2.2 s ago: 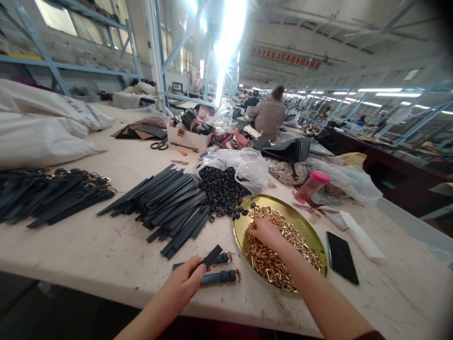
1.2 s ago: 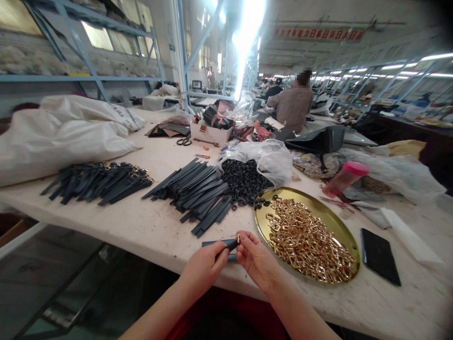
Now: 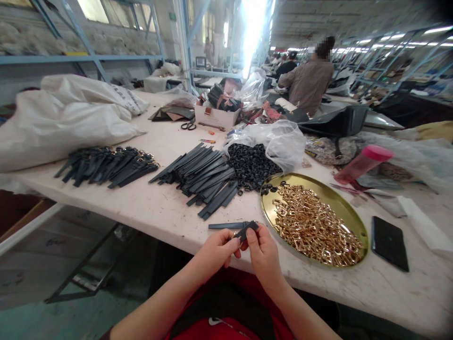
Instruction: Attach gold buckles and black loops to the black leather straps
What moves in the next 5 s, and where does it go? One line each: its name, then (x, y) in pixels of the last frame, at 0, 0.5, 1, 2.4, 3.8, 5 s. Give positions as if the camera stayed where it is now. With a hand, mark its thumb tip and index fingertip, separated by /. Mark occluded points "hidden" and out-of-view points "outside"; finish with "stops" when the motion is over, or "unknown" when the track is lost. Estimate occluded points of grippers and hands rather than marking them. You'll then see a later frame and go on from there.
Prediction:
black leather strap: (242, 233) (243, 236) (242, 240) (219, 207) (230, 236) (239, 268)
gold buckle: (236, 239) (235, 243) (236, 242) hidden hidden (254, 261)
small black loop: hidden hidden hidden (235, 195) (233, 232) (246, 264)
left hand: (242, 239)/(240, 247) (238, 247)/(238, 254) (237, 248)/(233, 258) (221, 210)/(220, 216) (233, 236)/(232, 237) (239, 274)/(252, 265)
right hand: (249, 231)/(247, 238) (240, 237)/(242, 241) (238, 240)/(242, 244) (235, 196)/(236, 200) (236, 231)/(242, 236) (241, 263)/(241, 268)

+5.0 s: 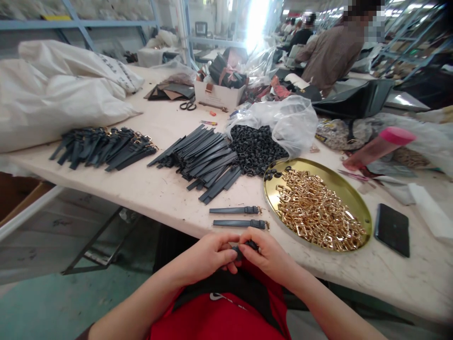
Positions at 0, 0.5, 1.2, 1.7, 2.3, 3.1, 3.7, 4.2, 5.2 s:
black leather strap: (239, 251) (241, 252) (244, 236) (233, 209) (241, 207) stops
gold buckle: (255, 246) (257, 246) hidden hidden hidden (260, 207) (260, 207) (260, 207) hidden
black leather strap: hidden hidden hidden (223, 177) (239, 194) (213, 227) (215, 237) (216, 243) (231, 218)
small black loop: hidden hidden hidden hidden hidden hidden hidden (255, 182) (237, 214)
left hand: (239, 257)/(253, 248) (240, 255)/(243, 263) (244, 240)/(243, 253) (232, 188)/(229, 189) (238, 196)/(238, 199) (227, 202)/(236, 200) (226, 219)/(233, 210) (225, 215)/(230, 212) (230, 220)/(231, 229)
right hand: (241, 246)/(241, 251) (245, 248)/(244, 250) (250, 230)/(243, 235) (248, 206)/(250, 208) (247, 201)/(244, 190) (251, 186)/(251, 187) (257, 186)/(254, 188) (257, 186)/(257, 185) (238, 214)/(238, 213)

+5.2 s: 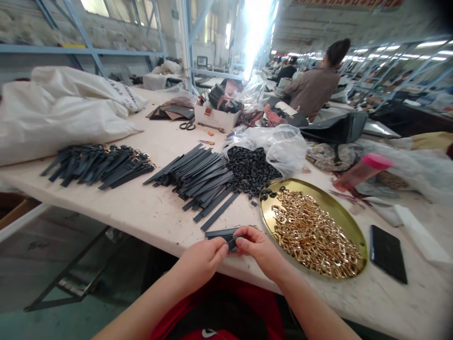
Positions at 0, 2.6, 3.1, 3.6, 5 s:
black leather strap: (229, 244) (244, 247) (245, 250) (245, 256) (227, 222)
gold buckle: hidden (237, 249) (238, 254) (235, 262) hidden
left hand: (228, 246)/(228, 256) (238, 253)/(240, 262) (243, 256)/(238, 264) (238, 264)/(237, 274) (227, 221)/(224, 230)
right hand: (235, 240)/(235, 238) (242, 252)/(238, 244) (248, 244)/(243, 252) (241, 263)/(238, 258) (242, 216)/(237, 217)

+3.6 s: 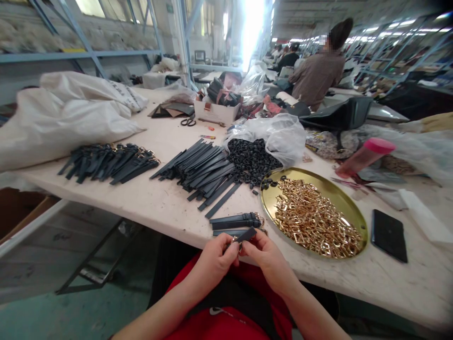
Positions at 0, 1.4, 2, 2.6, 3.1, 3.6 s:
black leather strap: (244, 236) (227, 207) (231, 230) (235, 230) (239, 228) (242, 244)
gold buckle: (236, 241) hidden hidden hidden (251, 221) (259, 241)
small black loop: hidden (242, 205) (236, 229) (236, 230) (242, 228) hidden
left hand: (238, 242)/(238, 252) (227, 206)/(225, 215) (233, 230)/(234, 237) (232, 231)/(229, 225) (240, 231)/(238, 230) (243, 246)/(242, 244)
right hand: (241, 241)/(238, 238) (242, 202)/(238, 203) (236, 226)/(229, 228) (241, 223)/(237, 229) (243, 221)/(248, 228) (246, 238)/(244, 242)

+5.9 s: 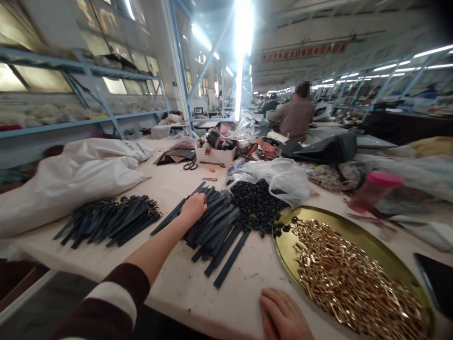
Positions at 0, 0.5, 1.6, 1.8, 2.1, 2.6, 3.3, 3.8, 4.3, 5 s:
black leather strap: (198, 203) (244, 287) (248, 290) (251, 293) (255, 286) (257, 299) (261, 298) (263, 298) (258, 289) (260, 299)
small black loop: hidden (262, 233) (257, 279) (261, 285) (260, 289) (265, 289) hidden hidden hidden hidden
gold buckle: hidden hidden hidden hidden hidden hidden hidden (309, 267) (272, 299) (273, 321)
left hand: (205, 204)/(206, 202) (250, 273)/(250, 282) (246, 295)/(250, 305) (249, 296)/(253, 306) (254, 288)/(253, 302) (255, 304)/(252, 320) unknown

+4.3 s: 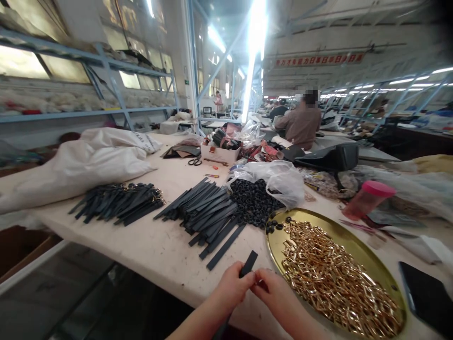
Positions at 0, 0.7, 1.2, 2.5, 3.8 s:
black leather strap: (245, 269) (246, 277) (248, 279) (250, 294) (254, 278)
gold buckle: (256, 280) (254, 293) (256, 284) (248, 301) (247, 277)
left hand: (256, 273)/(250, 277) (251, 288)/(251, 286) (252, 286)/(251, 293) (253, 303)/(250, 315) (255, 282)/(245, 288)
right hand: (254, 283)/(254, 290) (252, 309)/(247, 281) (255, 290)/(252, 281) (256, 291)/(254, 301) (251, 280)/(254, 287)

